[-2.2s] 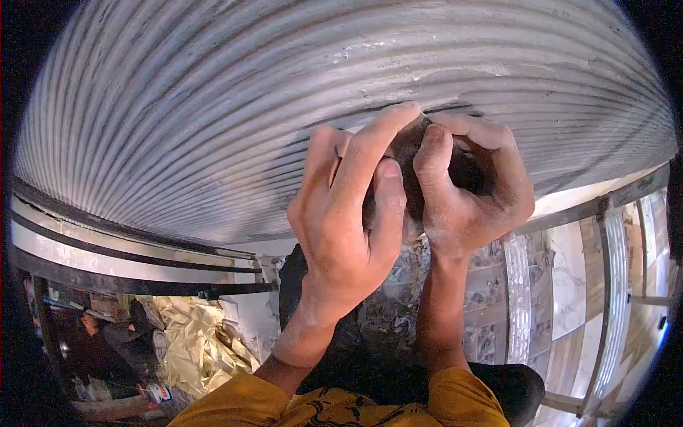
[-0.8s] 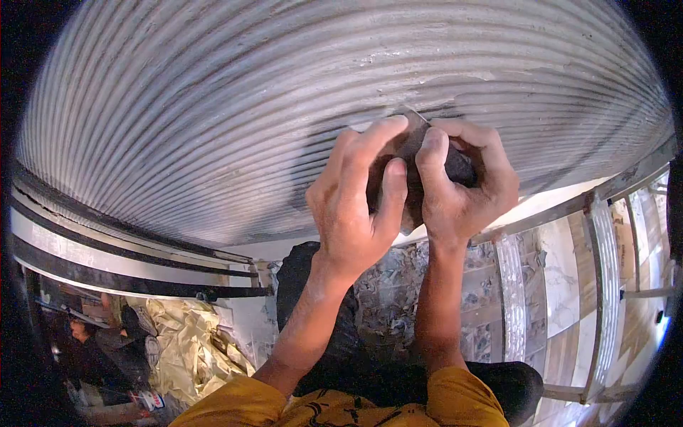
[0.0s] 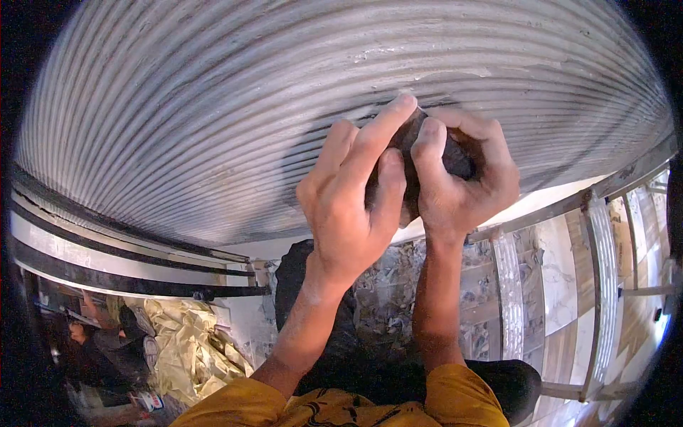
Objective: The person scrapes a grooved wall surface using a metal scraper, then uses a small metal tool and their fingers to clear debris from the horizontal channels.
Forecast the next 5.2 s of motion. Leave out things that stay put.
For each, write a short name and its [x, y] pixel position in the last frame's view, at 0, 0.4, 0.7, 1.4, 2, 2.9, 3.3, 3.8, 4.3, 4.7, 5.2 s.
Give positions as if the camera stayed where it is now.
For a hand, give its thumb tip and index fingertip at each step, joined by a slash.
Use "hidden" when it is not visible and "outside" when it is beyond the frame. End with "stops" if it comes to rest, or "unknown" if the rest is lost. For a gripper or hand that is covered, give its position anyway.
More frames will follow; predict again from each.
rusty flat metal scraper: [406, 163] [392, 167] [389, 166] [394, 170] [395, 161] [394, 171] [397, 163] [408, 165] [401, 163] [395, 164] [371, 168]
left hand: [386, 151]/[401, 99] [380, 154]/[359, 123] [380, 153]/[359, 131] [382, 158]/[371, 134] [385, 148]/[371, 131] [384, 151]/[373, 134] [382, 146]/[376, 125] [390, 156]/[418, 107] [392, 153]/[388, 114] [391, 155]/[381, 118] [383, 178]/[354, 135]

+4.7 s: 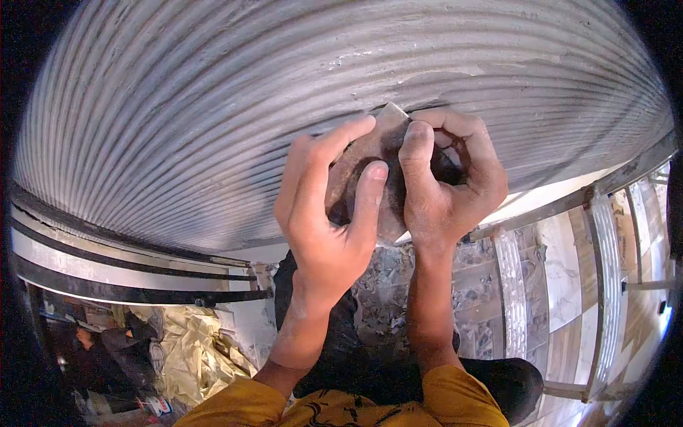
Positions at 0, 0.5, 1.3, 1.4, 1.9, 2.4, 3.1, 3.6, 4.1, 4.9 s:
rusty flat metal scraper: [381, 174] [355, 180] [356, 174] [358, 169] [351, 189] [355, 176] [353, 179] [367, 169] [380, 166] [379, 167]
left hand: [376, 165]/[362, 127] [367, 191]/[336, 145] [371, 181]/[349, 135] [374, 173]/[355, 131] [366, 203]/[351, 167] [368, 181]/[358, 158] [366, 191]/[350, 165] [378, 182]/[367, 158] [383, 181]/[368, 153] [377, 175]/[358, 162]
right hand: [416, 121]/[424, 119] [421, 129]/[422, 124] [430, 122]/[426, 119] [433, 125]/[429, 121] [428, 128]/[421, 126] [432, 122]/[426, 120] [417, 125]/[415, 117] [431, 122]/[432, 117] [446, 123]/[445, 117] [434, 117]/[434, 111]

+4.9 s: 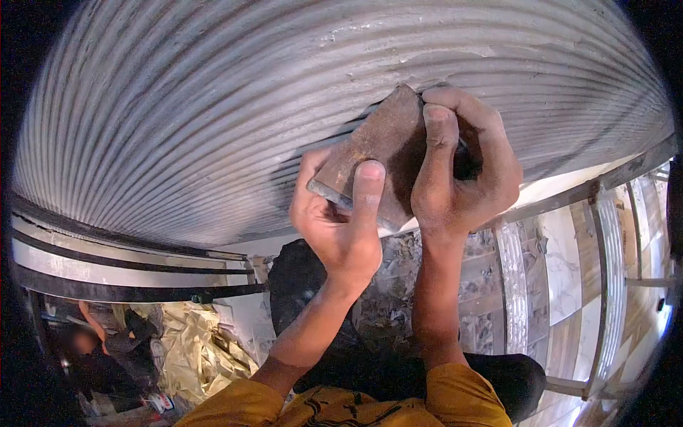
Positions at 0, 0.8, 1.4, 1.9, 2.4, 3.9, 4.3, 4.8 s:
rusty flat metal scraper: [379, 157] [367, 167] [360, 178] [362, 171] [361, 176] [363, 172] stops
left hand: [377, 166]/[356, 152] [359, 166]/[342, 160] [347, 180]/[334, 177] [354, 171]/[345, 161] [358, 171]/[352, 162] [360, 173]/[351, 155] [356, 167]/[353, 158] [356, 162]/[354, 159]
right hand: [440, 102]/[440, 95] [439, 108]/[435, 111] [431, 105]/[424, 129] [433, 98]/[427, 118] [418, 84]/[429, 115] [432, 94]/[429, 117] [431, 91]/[429, 118] [422, 82]/[425, 110]

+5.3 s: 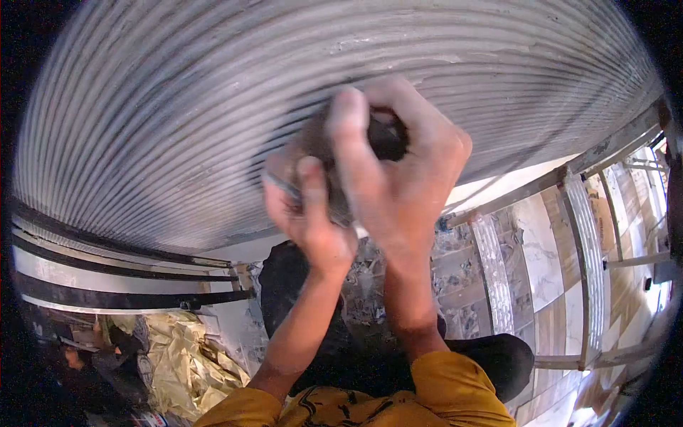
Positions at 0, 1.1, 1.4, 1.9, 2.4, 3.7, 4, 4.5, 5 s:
rusty flat metal scraper: [326, 158] [352, 151] [351, 151] [374, 161] [342, 156] [334, 147] [330, 137] [331, 141] [332, 143]
left hand: [303, 168]/[298, 151] [343, 153]/[334, 143] [342, 150]/[331, 141] [370, 162]/[355, 151] [339, 157]/[324, 154] [323, 136]/[308, 130] [320, 131]/[308, 124] [327, 140]/[314, 131] [322, 143]/[315, 140]
right hand: [355, 96]/[362, 113] [400, 91]/[396, 108] [402, 91]/[397, 108] [438, 98]/[428, 114] [404, 100]/[409, 99] [396, 98]/[393, 94] [399, 92]/[401, 84] [402, 96]/[396, 82] [400, 98]/[408, 85]

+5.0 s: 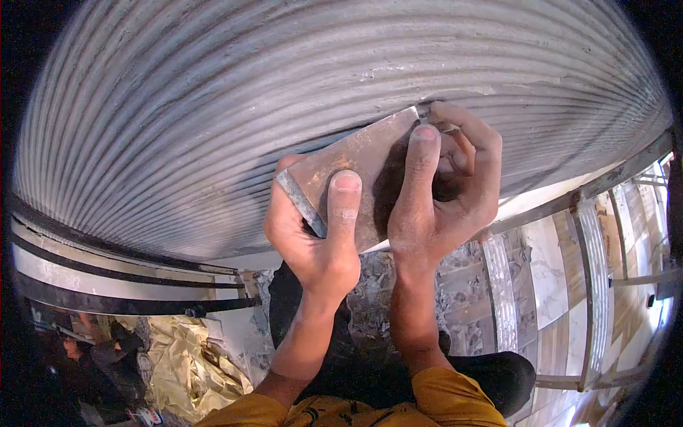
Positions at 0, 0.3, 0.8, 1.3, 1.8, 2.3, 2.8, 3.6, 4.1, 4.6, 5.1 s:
rusty flat metal scraper: [356, 177] [357, 179] [378, 192] [393, 182] [365, 189] [367, 180] [367, 173] [434, 195] [472, 213] [542, 170] [537, 153]
left hand: [346, 178]/[337, 171] [349, 172]/[339, 167] [384, 201]/[368, 186] [398, 187]/[384, 171] [356, 187]/[347, 173] [361, 180]/[349, 168] [361, 169]/[345, 157] [408, 203]/[367, 169] [436, 183]/[423, 167] [506, 169]/[517, 145] [494, 188]/[519, 147]
right hand: [430, 132]/[440, 117] [436, 127]/[427, 114] [462, 152]/[462, 131] [467, 143]/[480, 116] [431, 134]/[433, 131] [428, 122]/[430, 115] [430, 121]/[442, 118] [465, 183]/[478, 165] [489, 202]/[501, 166] [551, 188]/[554, 171] [550, 174]/[556, 163]

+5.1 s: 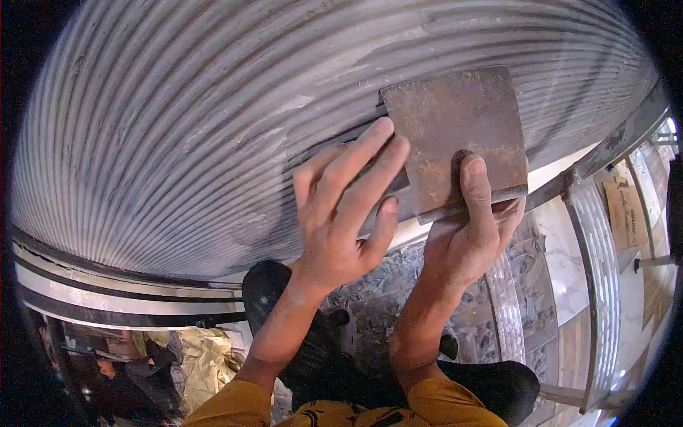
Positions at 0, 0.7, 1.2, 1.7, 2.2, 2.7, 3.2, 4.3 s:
rusty flat metal scraper: [457, 139] [462, 199] [406, 201] [376, 179] [373, 167] [369, 167] [370, 173] [372, 176]
left hand: [387, 198]/[399, 143] [324, 215]/[308, 175] [327, 238]/[313, 186] [343, 227]/[314, 177] [346, 213]/[321, 171] [338, 210]/[324, 169] [346, 216]/[321, 174] [347, 219]/[326, 182]
right hand: [475, 164]/[497, 144] [484, 216]/[477, 186] [406, 215]/[447, 179] [380, 191]/[409, 162] [376, 179]/[427, 165] [368, 175]/[410, 168] [375, 185]/[418, 178] [385, 190]/[422, 172]

